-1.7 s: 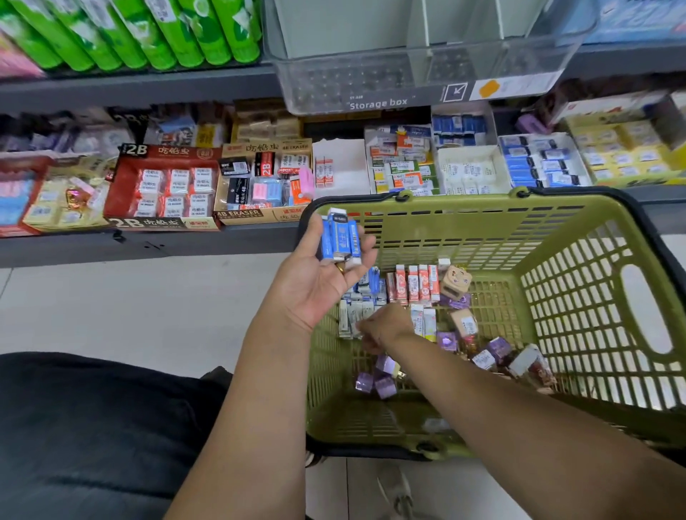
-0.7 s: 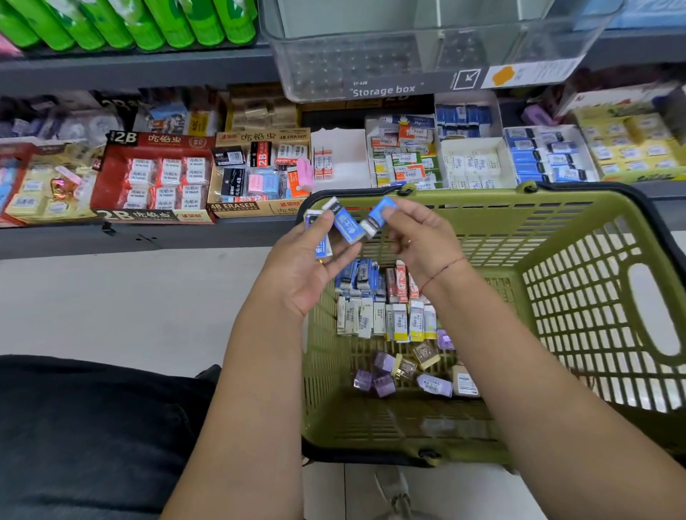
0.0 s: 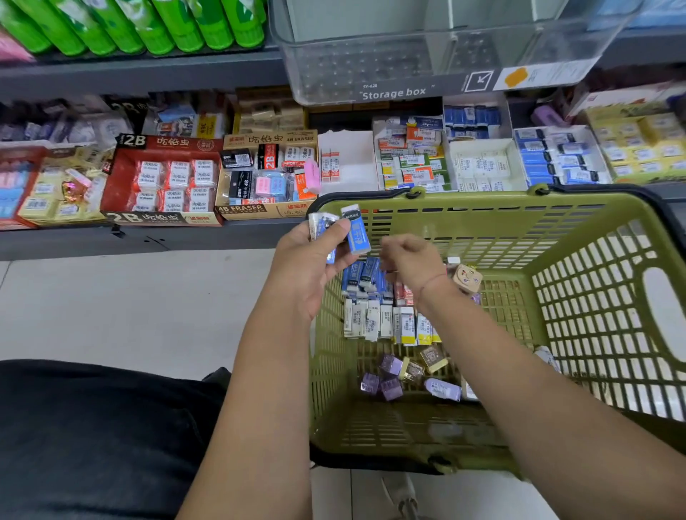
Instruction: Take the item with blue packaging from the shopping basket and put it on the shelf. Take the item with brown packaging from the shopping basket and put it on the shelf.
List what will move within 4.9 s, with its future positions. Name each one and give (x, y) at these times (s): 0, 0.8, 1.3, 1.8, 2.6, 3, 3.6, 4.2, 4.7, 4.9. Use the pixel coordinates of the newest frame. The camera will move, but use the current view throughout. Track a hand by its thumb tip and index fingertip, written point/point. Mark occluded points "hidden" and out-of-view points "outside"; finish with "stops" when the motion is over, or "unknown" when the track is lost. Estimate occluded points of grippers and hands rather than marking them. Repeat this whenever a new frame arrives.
blue-sleeved eraser: (383, 265) (358, 273) hidden hidden hidden hidden hidden hidden hidden hidden
blue-sleeved eraser: (356, 229) (330, 229) (358, 244) (366, 266) (365, 272) stops
white eraser: (318, 225) (309, 216) (333, 233) (350, 237) (365, 261) (368, 313) (373, 319) stops
left hand: (348, 223)/(348, 224) (319, 213)/(333, 222) (350, 226)/(349, 237) (354, 222)/(356, 221) (364, 253)/(356, 243) (311, 241)/(301, 249) (305, 236)/(305, 251) (306, 235)/(303, 245) stops
right hand: (383, 239)/(378, 245) (354, 267)/(358, 274) (352, 229)/(349, 231) (365, 260)/(375, 267) (365, 255)/(352, 268) (367, 309)/(375, 320) (393, 397)/(357, 376) (402, 390)/(353, 377) (390, 388)/(358, 389) (396, 393)/(368, 377)

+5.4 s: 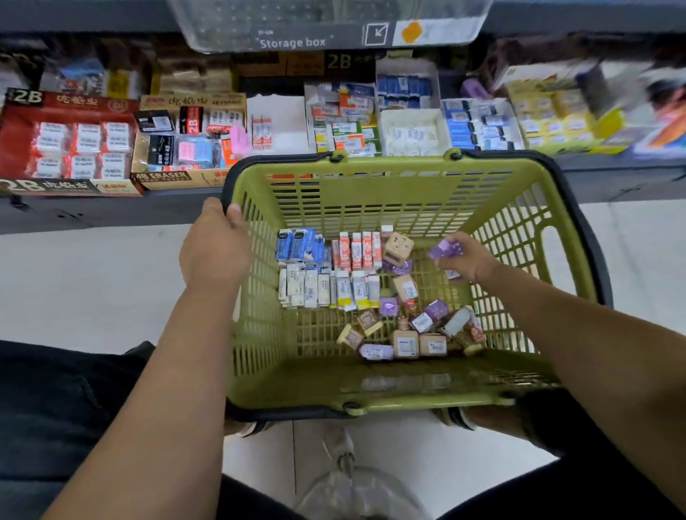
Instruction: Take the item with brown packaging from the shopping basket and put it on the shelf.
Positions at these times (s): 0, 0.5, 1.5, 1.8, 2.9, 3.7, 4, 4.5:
green shopping basket: (407, 284) (410, 286) (422, 279) (420, 278) stops
bunch of purple cube erasers: (447, 253) (431, 243) (435, 251) stops
brown cube eraser: (398, 248) (398, 248) (315, 327) (300, 350) stops
brown cube eraser: (405, 343) (405, 343) hidden hidden (412, 346) (330, 326) (345, 349) (327, 350)
flat purple eraser with label: (376, 352) (376, 352) (376, 352) (376, 352) (376, 352) (376, 352) (386, 350) (404, 347)
right hand: (434, 265)/(441, 249) (415, 244)/(428, 239) (317, 345)/(312, 317) (309, 353)/(303, 339) (413, 344)/(406, 329) (333, 331)/(328, 326) (344, 344)/(337, 344) (401, 353)/(388, 340)

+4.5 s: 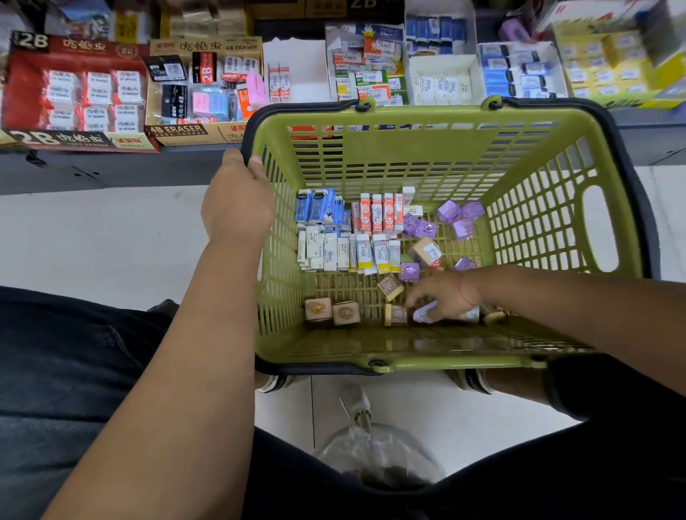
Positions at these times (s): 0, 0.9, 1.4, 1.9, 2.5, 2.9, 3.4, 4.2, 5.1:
green shopping basket: (445, 238) (436, 240) (433, 241) (432, 241) (434, 241) (427, 241) (430, 242) (448, 239) (447, 240)
brown cube eraser: (427, 251) (427, 251) (427, 251) (427, 251) (427, 251) (427, 251) (418, 246) (336, 275) (317, 288)
flat purple eraser with label: (426, 312) (478, 242) hidden hidden (481, 238) stops
purple cube eraser: (464, 265) (464, 265) hidden hidden hidden (490, 200) stops
right hand: (421, 318)/(407, 305) (478, 241)/(486, 238) (439, 271)/(457, 245) (447, 287)/(458, 253) (441, 297)/(437, 271) (474, 216)/(478, 203) (412, 248)/(440, 259) (340, 284)/(346, 272) (338, 298)/(338, 279)

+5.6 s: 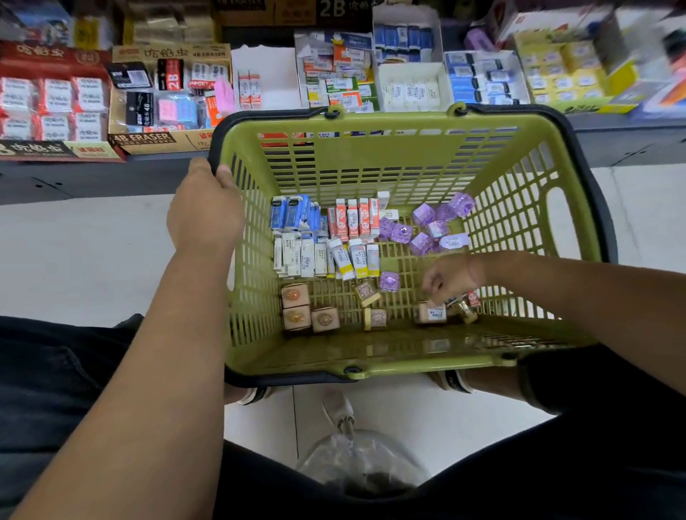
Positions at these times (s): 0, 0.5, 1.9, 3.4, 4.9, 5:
brown cube eraser: (432, 312) (422, 318) (323, 289) stops
gold-capped brown eraser: (368, 293) (368, 293) (367, 291) (390, 300) (391, 316) (391, 316)
right hand: (427, 306)/(429, 297) (417, 321)/(413, 308) (373, 317)/(375, 286) (380, 298)/(388, 282) (464, 301)/(464, 293) (465, 310)/(463, 299)

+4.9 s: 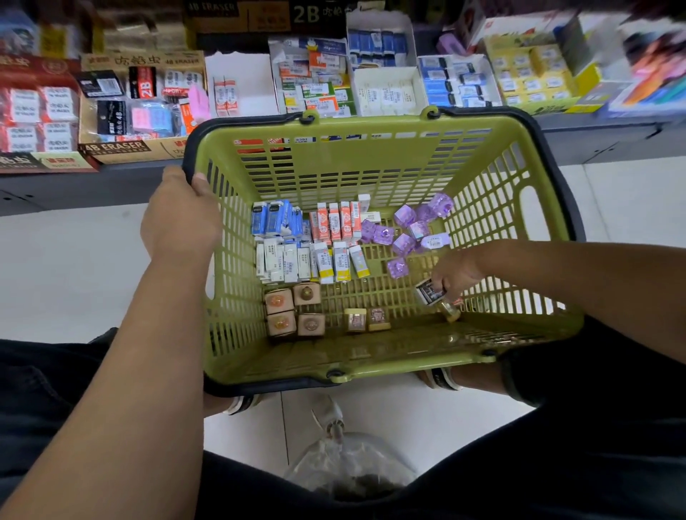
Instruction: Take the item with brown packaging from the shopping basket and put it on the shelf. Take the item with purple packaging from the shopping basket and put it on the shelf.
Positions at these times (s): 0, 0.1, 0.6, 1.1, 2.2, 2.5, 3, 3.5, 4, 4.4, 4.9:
pair of purple cube erasers: (377, 233) (377, 233) (377, 233) (377, 233) (377, 233) (372, 231) (406, 218) (402, 216) (402, 216) (404, 212) (402, 219)
left hand: (190, 170)/(182, 182) (191, 169)/(184, 183) (189, 169)/(184, 184) (190, 170)/(184, 183) (190, 169)/(185, 184) (191, 169)/(185, 185) (191, 170)/(185, 185) (191, 169)/(185, 185) (190, 173)/(181, 185) (423, 218)/(420, 204) (410, 224)/(391, 203)
right hand: (447, 300)/(447, 291) (448, 308)/(446, 297) (442, 315)/(444, 310) (424, 321)/(435, 316) (391, 268)/(395, 254) (366, 245)/(377, 220) (407, 228)/(420, 216) (409, 223)/(423, 210) (416, 221)/(423, 210) (425, 220)/(419, 224) (434, 217)/(449, 205)

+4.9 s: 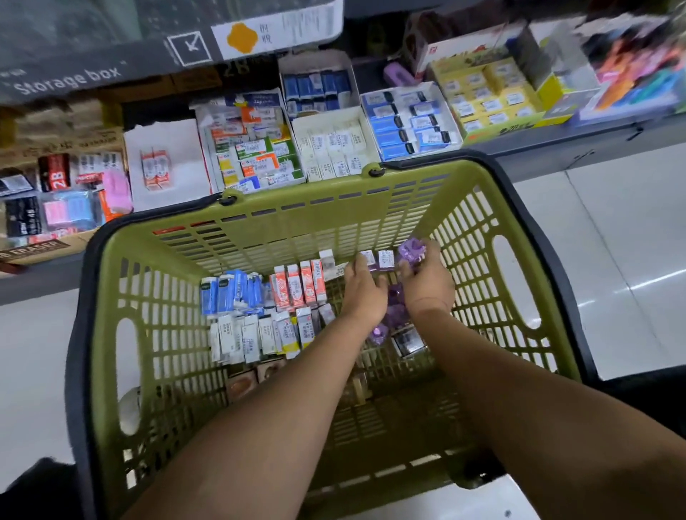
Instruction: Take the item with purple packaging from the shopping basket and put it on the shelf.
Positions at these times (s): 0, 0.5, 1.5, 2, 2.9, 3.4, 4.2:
flat purple eraser with label: hidden hidden hidden hidden (410, 261) (411, 286) (397, 372)
purple cube eraser: (412, 252) (383, 254) (377, 257) stops
purple cube eraser: (377, 333) (377, 333) (381, 328) (372, 281) stops
left hand: (380, 273)/(357, 250) (376, 270)/(360, 247) (378, 345)/(369, 308) (366, 283)/(359, 280) (378, 288)/(378, 274) (378, 285)/(362, 262) (389, 379)/(388, 363)
right hand: (405, 261)/(420, 245) (378, 261)/(394, 251) (404, 301)/(419, 283) (407, 287)/(416, 274) (407, 266)/(414, 251) (406, 292)/(415, 282) (413, 345)/(393, 324)

